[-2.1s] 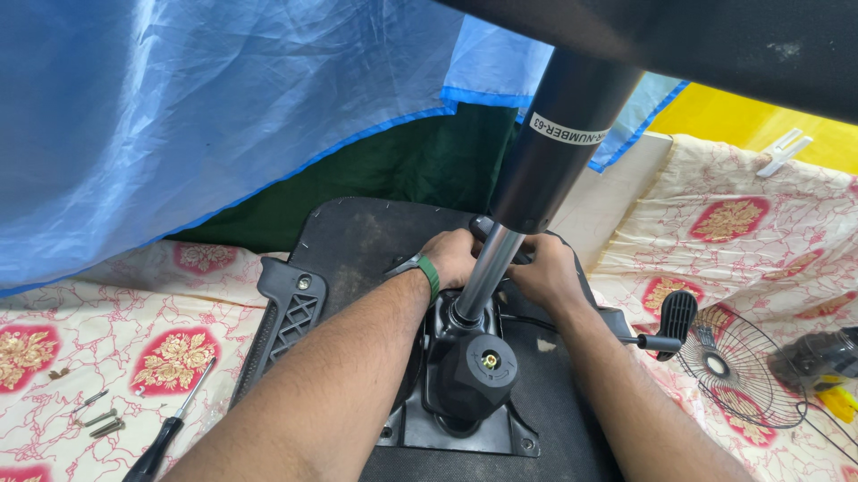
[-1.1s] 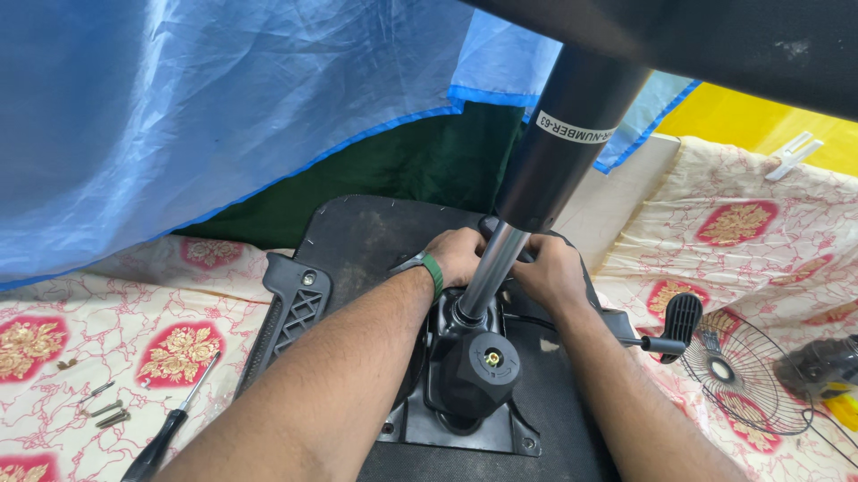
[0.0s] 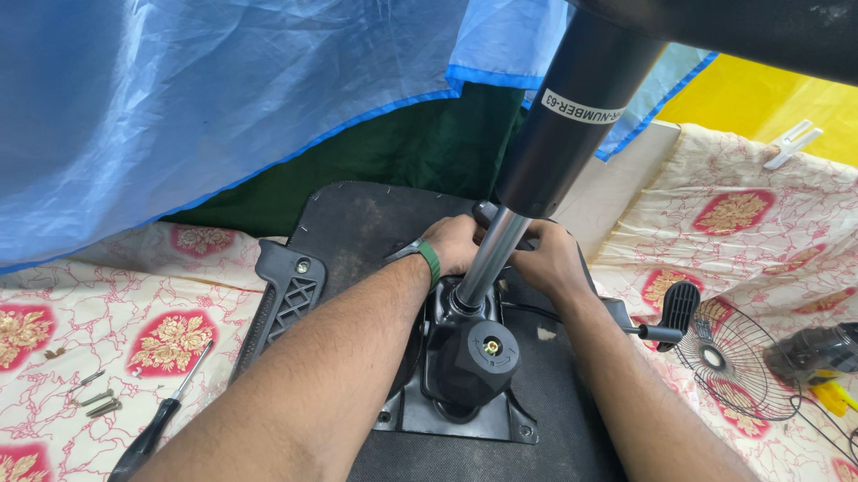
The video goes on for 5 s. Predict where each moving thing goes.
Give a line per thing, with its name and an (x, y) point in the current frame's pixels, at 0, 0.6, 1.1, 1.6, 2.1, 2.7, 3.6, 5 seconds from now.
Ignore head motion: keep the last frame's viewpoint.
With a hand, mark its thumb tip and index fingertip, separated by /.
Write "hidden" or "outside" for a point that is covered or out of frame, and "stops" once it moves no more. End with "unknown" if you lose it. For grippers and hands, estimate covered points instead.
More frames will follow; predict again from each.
large black-handled screwdriver: (524, 242) (525, 242) (524, 242) (526, 241) (526, 240) (525, 240) (535, 234) (547, 229)
left hand: (502, 264)/(482, 239) (504, 263)/(480, 238) (502, 264)/(480, 238) (504, 262)/(482, 237) (500, 266)/(485, 240) (503, 267)/(485, 240) (503, 268)/(490, 242) (484, 231)/(480, 227)
right hand: (505, 252)/(516, 231) (501, 254)/(512, 232) (499, 251)/(514, 232) (503, 253)/(512, 231) (502, 247)/(518, 230) (503, 251)/(515, 229) (508, 240)/(522, 222) (521, 226)/(526, 213)

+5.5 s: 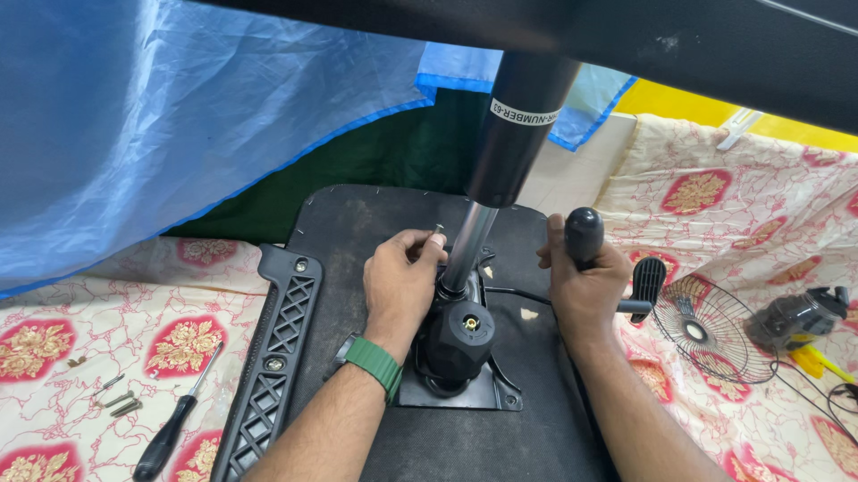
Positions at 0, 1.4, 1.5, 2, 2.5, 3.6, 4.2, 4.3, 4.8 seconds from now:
large black-handled screwdriver: (582, 241) (403, 232) (402, 225) (404, 210) (387, 216) (480, 166) stops
metal screw: (438, 230) (350, 234) (335, 239) (245, 263) (259, 272) hidden hidden hidden hidden
left hand: (437, 239)/(437, 241) (347, 243)/(353, 234) (335, 246)/(338, 240) (243, 272)/(238, 271) (253, 281)/(251, 278) (382, 184)/(383, 179) (453, 231)/(465, 217) (455, 229)/(467, 218) (456, 222)/(467, 221)
right hand: (552, 219)/(545, 248) (391, 227)/(405, 239) (370, 206)/(379, 220) (426, 162)/(368, 195) (353, 187)/(357, 212) (441, 146)/(475, 174) (458, 166)/(499, 156) (458, 161)/(504, 149) (451, 161)/(484, 172)

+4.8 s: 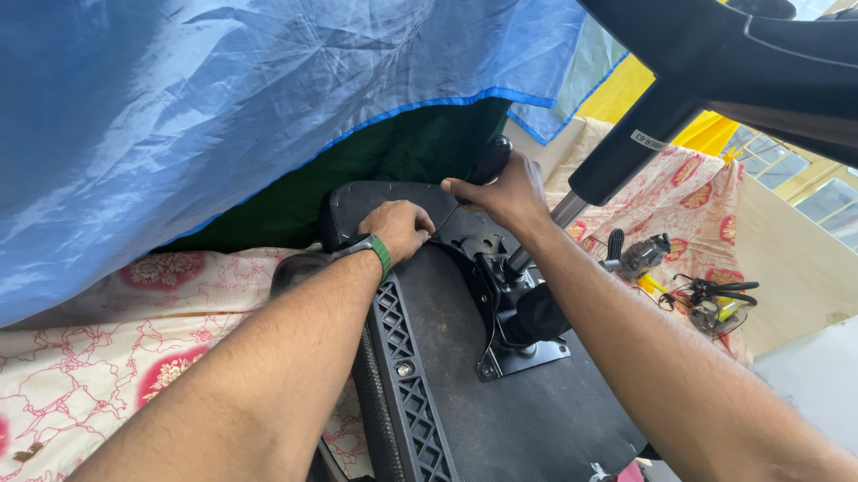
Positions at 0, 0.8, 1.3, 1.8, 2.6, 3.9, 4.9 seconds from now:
right hand: (445, 186)/(474, 194) (451, 165)/(500, 140) (450, 164)/(495, 139) (458, 156)/(492, 145) (470, 147)/(486, 107) (477, 156)/(489, 116) (478, 153)/(484, 112)

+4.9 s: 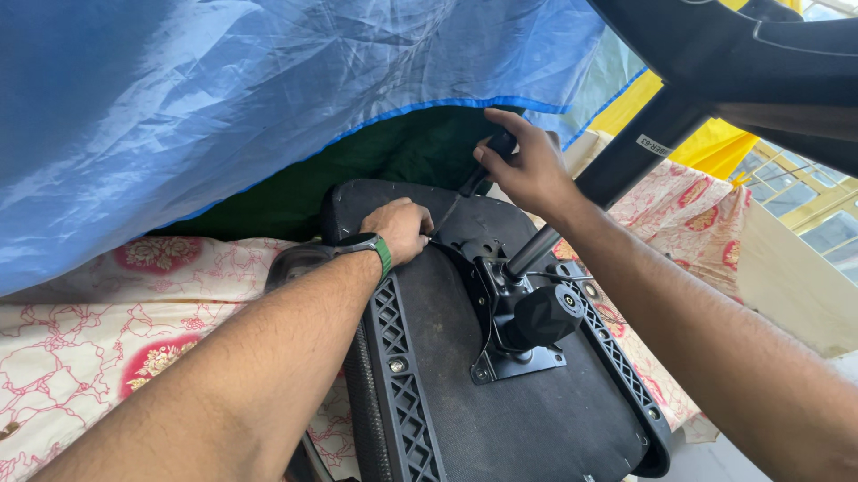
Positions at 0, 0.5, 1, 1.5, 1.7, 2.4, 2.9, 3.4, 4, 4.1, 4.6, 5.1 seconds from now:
left hand: (424, 243)/(428, 233) (424, 240)/(428, 231) (429, 242)/(428, 230) (431, 237)/(425, 232) (431, 237)/(426, 231) (442, 224)/(440, 218) (446, 219)/(443, 213) (451, 216)/(444, 211) (456, 206)/(449, 199) (457, 205)/(451, 199) (453, 206)/(446, 198) (453, 207)/(442, 201)
right hand: (481, 153)/(490, 114) (474, 147)/(493, 133) (484, 154)/(488, 126) (475, 164)/(492, 160) (475, 148)/(517, 172) (470, 165)/(484, 162) (473, 159)/(495, 168) (475, 165)/(494, 168) (466, 155)/(483, 151) (469, 143)/(486, 140) (467, 144)/(477, 137) (470, 144)/(485, 99)

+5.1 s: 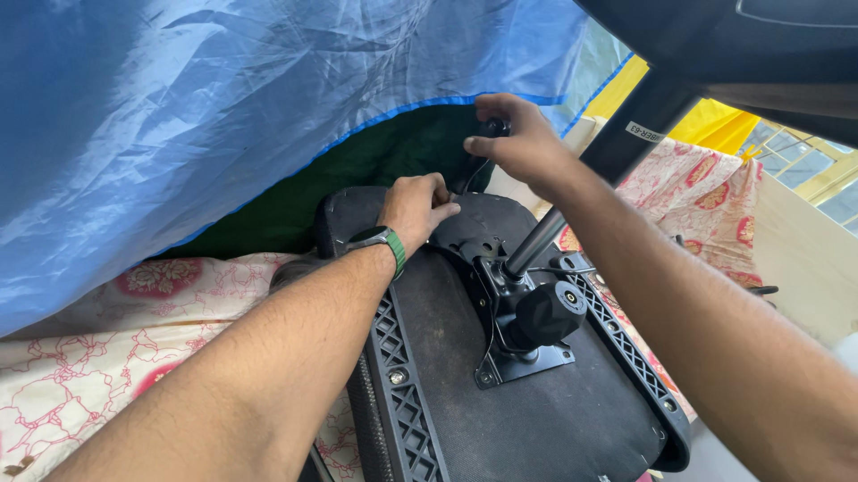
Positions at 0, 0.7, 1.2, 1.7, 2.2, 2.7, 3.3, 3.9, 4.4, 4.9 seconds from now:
large black-handled screwdriver: (468, 174) (444, 176) (457, 177) (472, 184) (452, 180) (467, 178) (459, 173) (451, 165) (425, 153) (454, 151)
metal screw: hidden (431, 244) (429, 243) (430, 246) (432, 246) (431, 245) (429, 245) (433, 239) (438, 230) (443, 222)
left hand: (454, 208)/(442, 203) (445, 209)/(433, 205) (451, 215)/(439, 205) (448, 209)/(450, 197) (451, 207)/(446, 199) (447, 208)/(447, 200) (446, 210)/(439, 203) (439, 211)/(436, 203) (429, 192)/(425, 191) (455, 191)/(448, 185)
right hand: (464, 143)/(476, 95) (439, 229)/(445, 214) (435, 229)/(442, 229) (440, 236)/(446, 229) (440, 232)/(443, 229) (437, 228)/(438, 229) (438, 227)/(440, 223) (439, 222)/(438, 228) (486, 239)/(473, 219) (632, 173)/(603, 200)

